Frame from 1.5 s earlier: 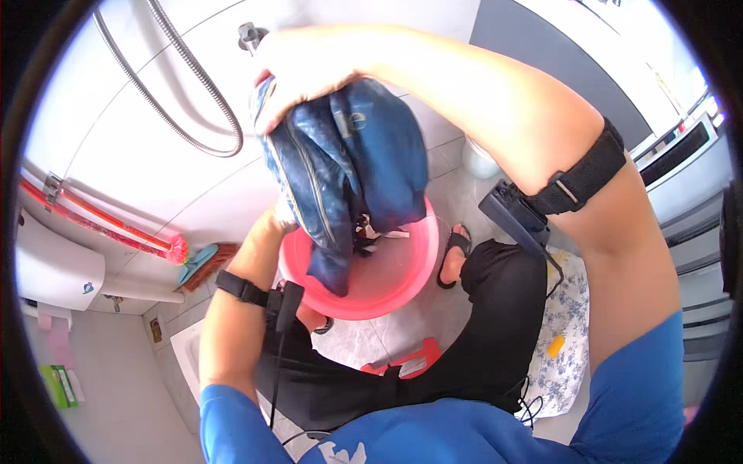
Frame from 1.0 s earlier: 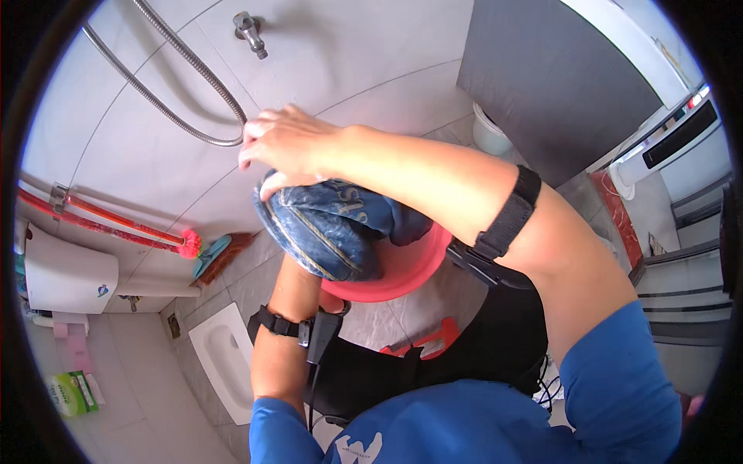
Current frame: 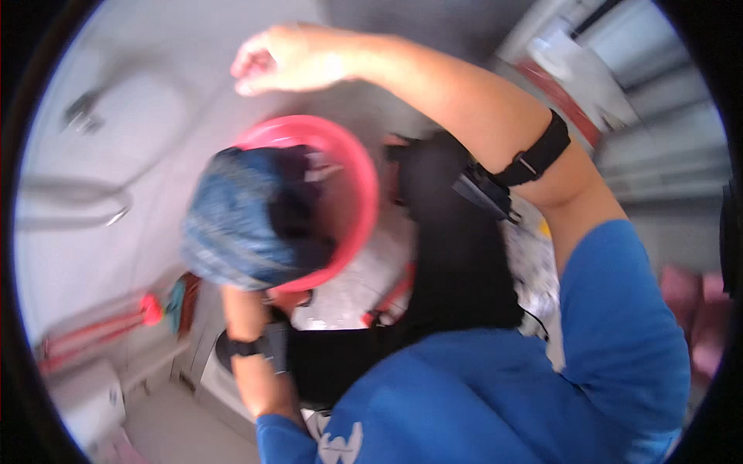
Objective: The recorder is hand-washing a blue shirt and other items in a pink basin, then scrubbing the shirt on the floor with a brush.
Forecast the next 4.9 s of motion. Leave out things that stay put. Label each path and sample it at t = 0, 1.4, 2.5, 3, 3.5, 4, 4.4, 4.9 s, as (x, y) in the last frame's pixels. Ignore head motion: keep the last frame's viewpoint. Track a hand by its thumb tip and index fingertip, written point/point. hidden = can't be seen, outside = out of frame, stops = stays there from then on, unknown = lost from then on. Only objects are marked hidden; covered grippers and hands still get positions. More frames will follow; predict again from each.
yellow soap bar: (544, 230) (244, 261) (206, 201) (235, 268) (230, 242) (217, 265) (230, 101) (306, 88)
right hand: (251, 93)/(254, 74) (235, 278)/(233, 257) (204, 217)/(214, 200) (226, 283)/(217, 266) (225, 256)/(217, 233) (213, 283)/(203, 266) (243, 110)/(238, 97) (529, 195)/(531, 193)

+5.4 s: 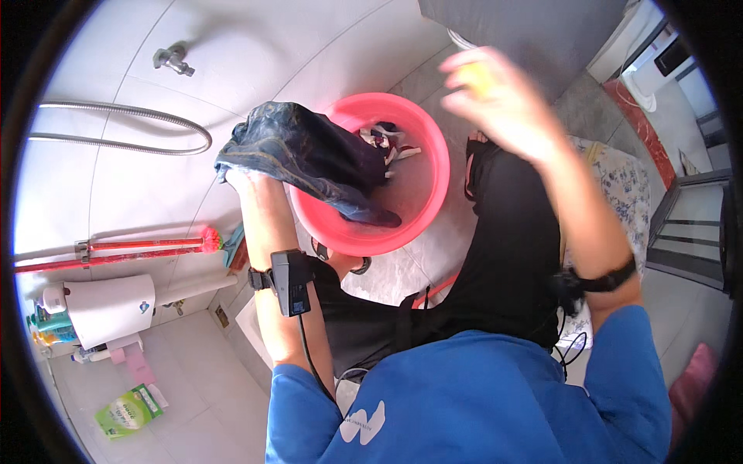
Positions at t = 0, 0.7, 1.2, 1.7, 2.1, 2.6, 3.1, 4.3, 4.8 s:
dark blue printed shirt: (304, 157) (307, 186) (362, 150) (353, 170) (347, 178) (365, 174) (354, 180) (324, 201) (310, 159)
yellow soap bar: (474, 79) (319, 197) (304, 184) (288, 189) (389, 54) hidden hidden hidden hidden
left hand: (274, 147)/(265, 140) (286, 173)/(298, 166) (292, 192)/(302, 173) (277, 190)/(292, 159) (282, 183)/(302, 156) (333, 150)/(342, 138) (315, 141)/(326, 133) (281, 127)/(304, 127) (274, 136)/(296, 127)
right hand: (449, 103)/(451, 76) (295, 166)/(288, 173) (293, 197)/(294, 184) (285, 189)/(281, 172) (377, 72)/(377, 61) (608, 213)/(614, 210) (311, 140)/(319, 131) (279, 121)/(301, 132) (283, 114)/(290, 118)

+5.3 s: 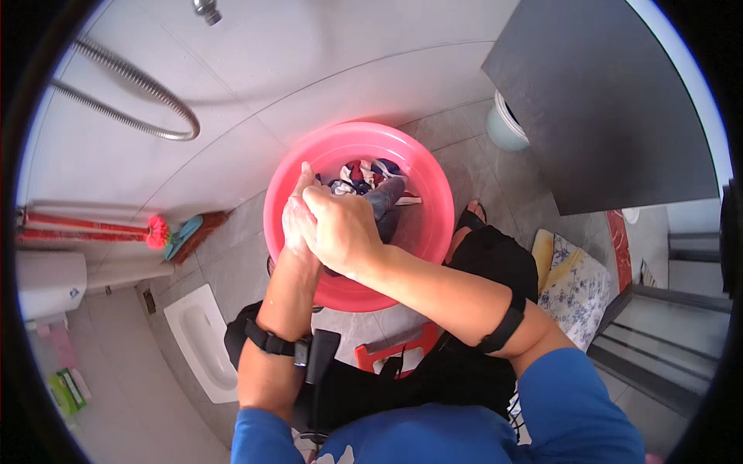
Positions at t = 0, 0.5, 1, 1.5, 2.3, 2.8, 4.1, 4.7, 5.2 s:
dark blue printed shirt: (383, 206) (382, 191) (363, 200) (375, 234) (385, 238) (380, 209) (379, 250) (360, 224) (346, 211)
left hand: (317, 182)/(342, 176) (316, 187)/(330, 186) (313, 166)/(353, 163) (341, 175)/(367, 179) (352, 177)/(357, 188) (350, 165)/(387, 172) (347, 187)/(363, 182) (317, 166)/(352, 161) (262, 150)/(297, 162)
right hand: (336, 149)/(347, 165) (319, 174)/(328, 179) (360, 123)/(362, 143) (343, 163)/(358, 184) (351, 160)/(358, 181) (377, 125)/(375, 145) (339, 167)/(349, 186) (339, 134)/(358, 159) (351, 167)/(360, 187)

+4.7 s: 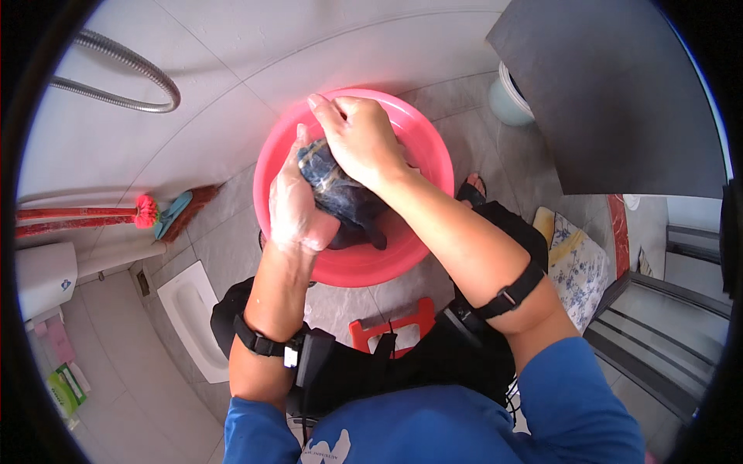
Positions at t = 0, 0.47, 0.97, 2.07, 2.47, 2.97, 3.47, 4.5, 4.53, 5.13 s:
dark blue printed shirt: (342, 200) (325, 186) (372, 179) (355, 211) (382, 176) (355, 191) (345, 174) (312, 174) (310, 176) (309, 199)
left hand: (293, 137)/(331, 131) (230, 123)/(268, 133) (289, 164)/(322, 166) (314, 141)/(340, 144) (313, 151)/(332, 150) (301, 132)/(352, 136) (279, 134)/(316, 128) (198, 152)/(245, 131) (199, 148)/(243, 131) (268, 145)/(298, 134)
right hand: (316, 101)/(338, 128) (331, 137)/(341, 159) (294, 159)/(319, 172) (292, 162)/(315, 158) (297, 176)/(301, 171) (328, 116)/(334, 132) (350, 105)/(329, 101) (377, 110)/(362, 107) (373, 119)/(359, 114) (285, 145)/(302, 140)

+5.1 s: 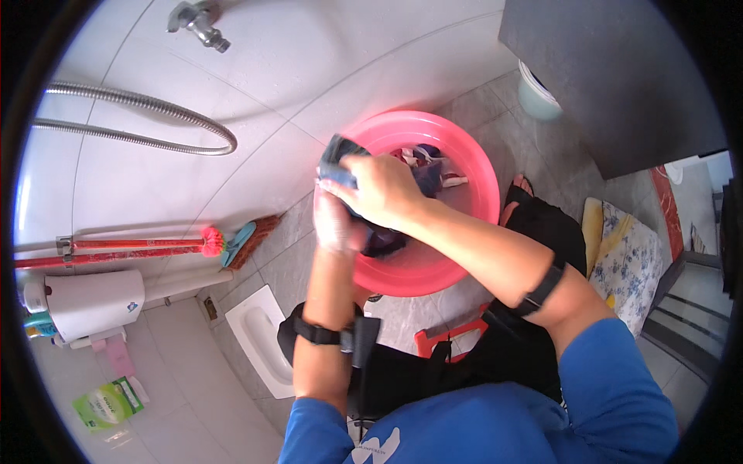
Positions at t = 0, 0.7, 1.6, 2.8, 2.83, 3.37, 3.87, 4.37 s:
dark blue printed shirt: (366, 215) (390, 206) (401, 206) (412, 216) (415, 235) (397, 203) (407, 233) (409, 221)
left hand: (323, 171)/(348, 159) (360, 167)/(383, 165) (350, 174)/(375, 176) (348, 167)/(375, 161) (357, 164)/(381, 159) (346, 156)/(391, 146) (332, 179)/(365, 161) (370, 167)/(396, 160)
right hand: (337, 169)/(352, 163) (353, 160)/(371, 167) (357, 178)/(372, 189) (335, 191)/(360, 192) (342, 181)/(365, 185) (367, 125)/(384, 139) (346, 178)/(360, 169) (360, 161)/(381, 163)

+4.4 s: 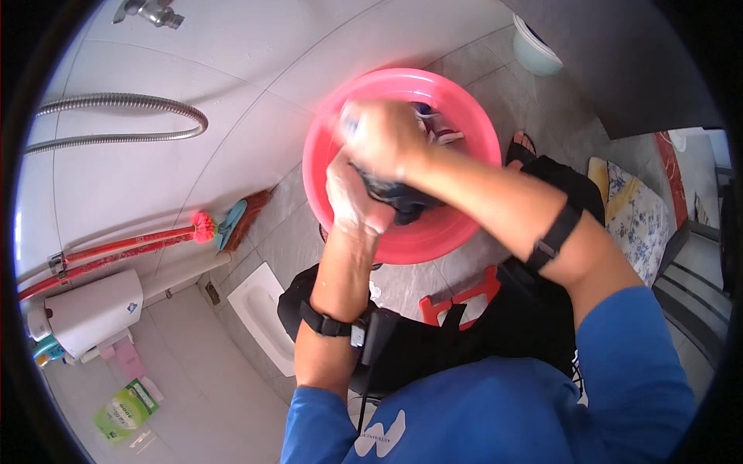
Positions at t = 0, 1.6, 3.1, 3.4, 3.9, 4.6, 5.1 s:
dark blue printed shirt: (392, 191) (370, 165) (394, 164) (371, 176) (372, 130) (382, 120) (391, 176)
left hand: (344, 138)/(371, 126) (307, 154)/(323, 143) (311, 175)/(333, 159) (298, 137)/(322, 121) (340, 141)/(359, 126) (338, 135)/(364, 123) (330, 143)/(365, 122)
right hand: (331, 132)/(356, 132) (296, 181)/(312, 176) (312, 167)/(323, 165) (322, 124)/(348, 142) (353, 58)/(352, 69) (374, 35)/(375, 46) (327, 128)/(341, 120)

